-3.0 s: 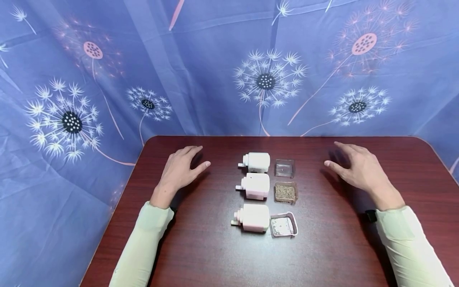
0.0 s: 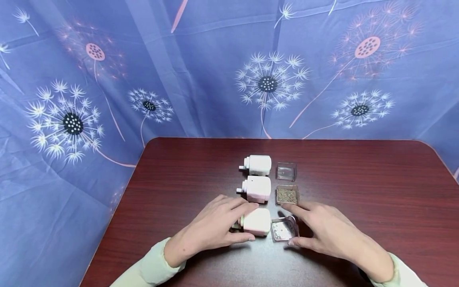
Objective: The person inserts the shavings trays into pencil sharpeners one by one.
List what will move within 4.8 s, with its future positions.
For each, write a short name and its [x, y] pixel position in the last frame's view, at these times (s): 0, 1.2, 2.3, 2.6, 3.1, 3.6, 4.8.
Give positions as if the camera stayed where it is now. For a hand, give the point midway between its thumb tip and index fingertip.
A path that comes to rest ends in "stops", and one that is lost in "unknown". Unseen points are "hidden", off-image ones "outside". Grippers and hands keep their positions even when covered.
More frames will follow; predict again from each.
clear pink shavings tray: [285, 229] [283, 229] [279, 226] [277, 226] stops
right hand: [286, 224] [291, 230] [287, 231] [284, 230] [282, 229] [278, 229] [274, 230]

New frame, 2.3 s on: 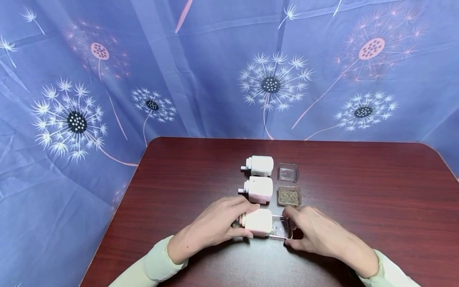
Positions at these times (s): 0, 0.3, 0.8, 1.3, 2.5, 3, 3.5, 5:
right hand: [288, 232] [286, 231] [284, 230] [280, 230] [276, 230] [276, 230] [275, 230] [270, 230]

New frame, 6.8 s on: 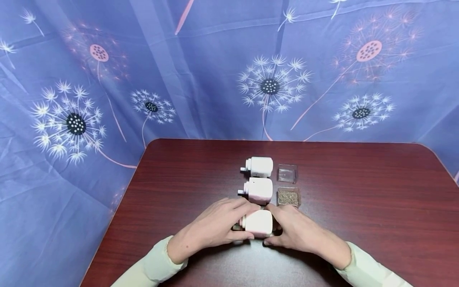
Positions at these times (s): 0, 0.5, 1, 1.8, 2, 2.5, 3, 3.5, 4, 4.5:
left hand: [260, 223] [259, 219] [247, 203] [246, 190] [249, 187] [255, 186] stops
right hand: [265, 230] [271, 226] [282, 211] [295, 193] [295, 193] [295, 196] [296, 201] [298, 203] [295, 202] [291, 203]

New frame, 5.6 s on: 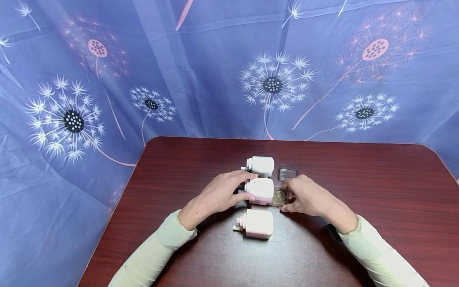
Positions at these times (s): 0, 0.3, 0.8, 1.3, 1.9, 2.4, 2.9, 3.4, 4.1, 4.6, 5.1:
right hand: [286, 202] [284, 201] [281, 199] [279, 200] [279, 201] [279, 201] [277, 201] [275, 200] [271, 199] stops

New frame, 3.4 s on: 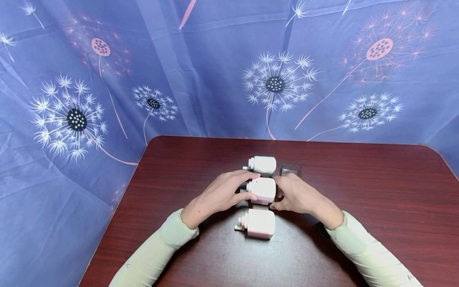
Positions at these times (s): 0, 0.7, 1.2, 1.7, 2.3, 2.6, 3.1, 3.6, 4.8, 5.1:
left hand: [260, 186] [260, 186] [260, 186] [260, 186] [261, 187] [261, 187] [261, 185] [252, 175] [255, 162] [260, 162]
right hand: [277, 200] [273, 199] [271, 198] [270, 199] [270, 198] [270, 197] [274, 197] [287, 185] [295, 172] [298, 173]

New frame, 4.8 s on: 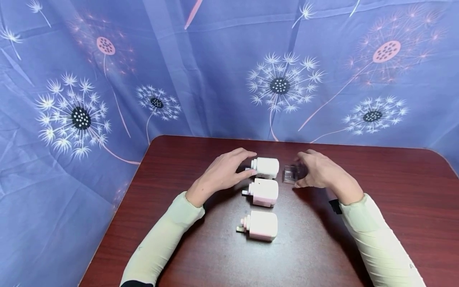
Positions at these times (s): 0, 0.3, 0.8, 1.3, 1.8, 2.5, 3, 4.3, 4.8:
empty clear gray shavings tray: [292, 175] [292, 175] [291, 174] [287, 174] [283, 174] [281, 173] [279, 173] [280, 173] hidden
right hand: [298, 174] [301, 175] [301, 178] [297, 178] [293, 177] [289, 177] [286, 177] [283, 176] [282, 176]

